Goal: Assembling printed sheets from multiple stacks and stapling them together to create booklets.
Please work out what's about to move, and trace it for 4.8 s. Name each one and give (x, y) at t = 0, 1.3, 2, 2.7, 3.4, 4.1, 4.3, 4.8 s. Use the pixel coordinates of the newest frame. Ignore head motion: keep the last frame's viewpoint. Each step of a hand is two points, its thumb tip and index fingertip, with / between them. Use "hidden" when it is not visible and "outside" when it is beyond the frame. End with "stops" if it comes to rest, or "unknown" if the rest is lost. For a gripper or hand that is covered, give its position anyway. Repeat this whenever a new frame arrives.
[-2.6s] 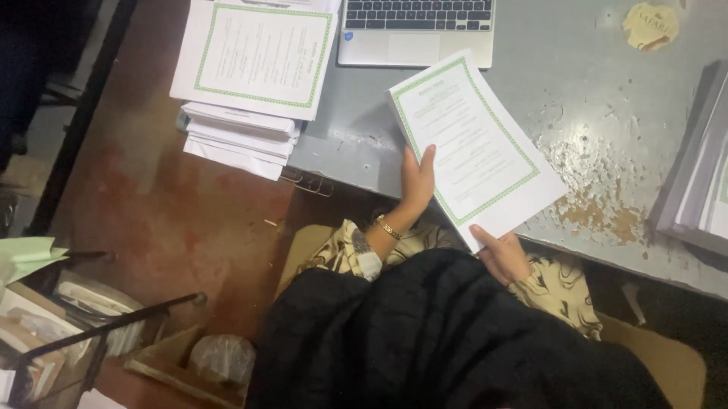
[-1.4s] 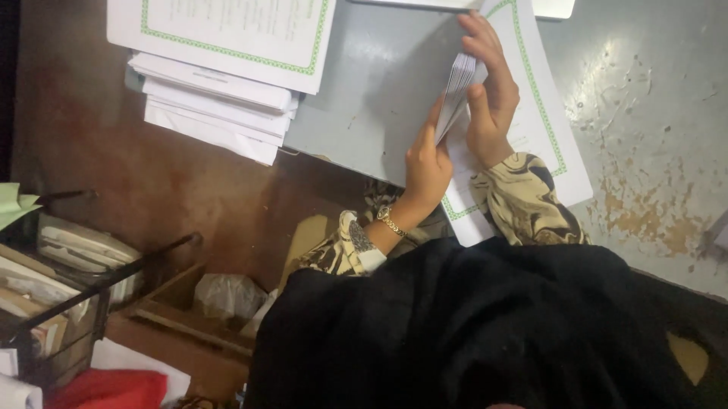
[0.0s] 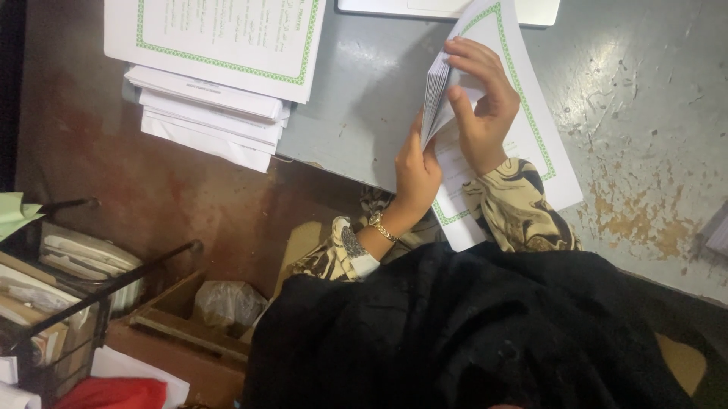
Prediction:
right hand: (450, 85)/(447, 60) (475, 95)/(454, 73) (460, 88)/(452, 59) (455, 89)/(458, 63) (462, 88)/(551, 43) (441, 107)/(457, 74) (441, 108)/(456, 76) (438, 112)/(460, 70)

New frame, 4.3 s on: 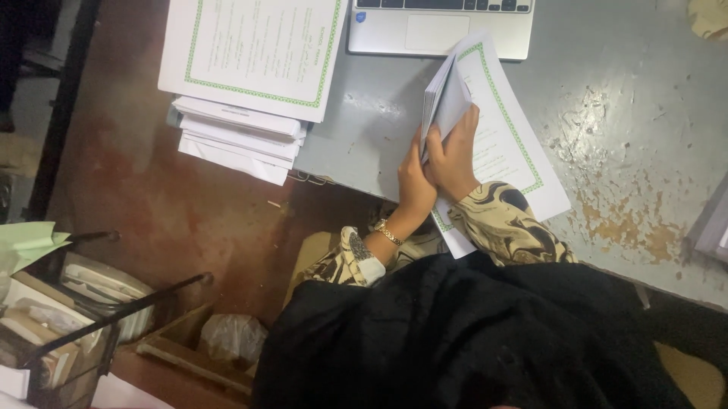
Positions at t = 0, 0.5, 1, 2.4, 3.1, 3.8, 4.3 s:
thin set of green-bordered printed sheets: hidden (452, 105) (449, 104) (456, 108) (449, 118) (649, 155) (634, 139)
left hand: (431, 153)/(424, 125) (431, 152)/(421, 124) (430, 153)/(418, 126) (418, 145)/(392, 116) (416, 146)/(387, 110) (427, 151)/(397, 120) (444, 152)/(439, 137)
right hand: (436, 125)/(447, 99) (433, 127)/(449, 91) (430, 125)/(450, 80) (434, 123)/(449, 90) (417, 139)/(441, 84) (596, 111)/(598, 62) (530, 125)/(557, 74)

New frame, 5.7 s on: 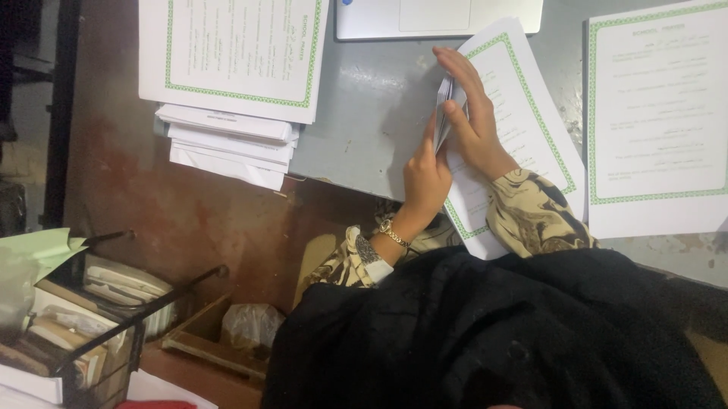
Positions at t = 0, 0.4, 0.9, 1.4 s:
left hand: (445, 145)/(432, 113) (433, 157)/(433, 117) (439, 149)/(433, 113) (445, 147)/(434, 114)
right hand: (447, 99)/(438, 56) (476, 104)/(462, 64) (446, 98)/(450, 63) (449, 102)/(451, 71)

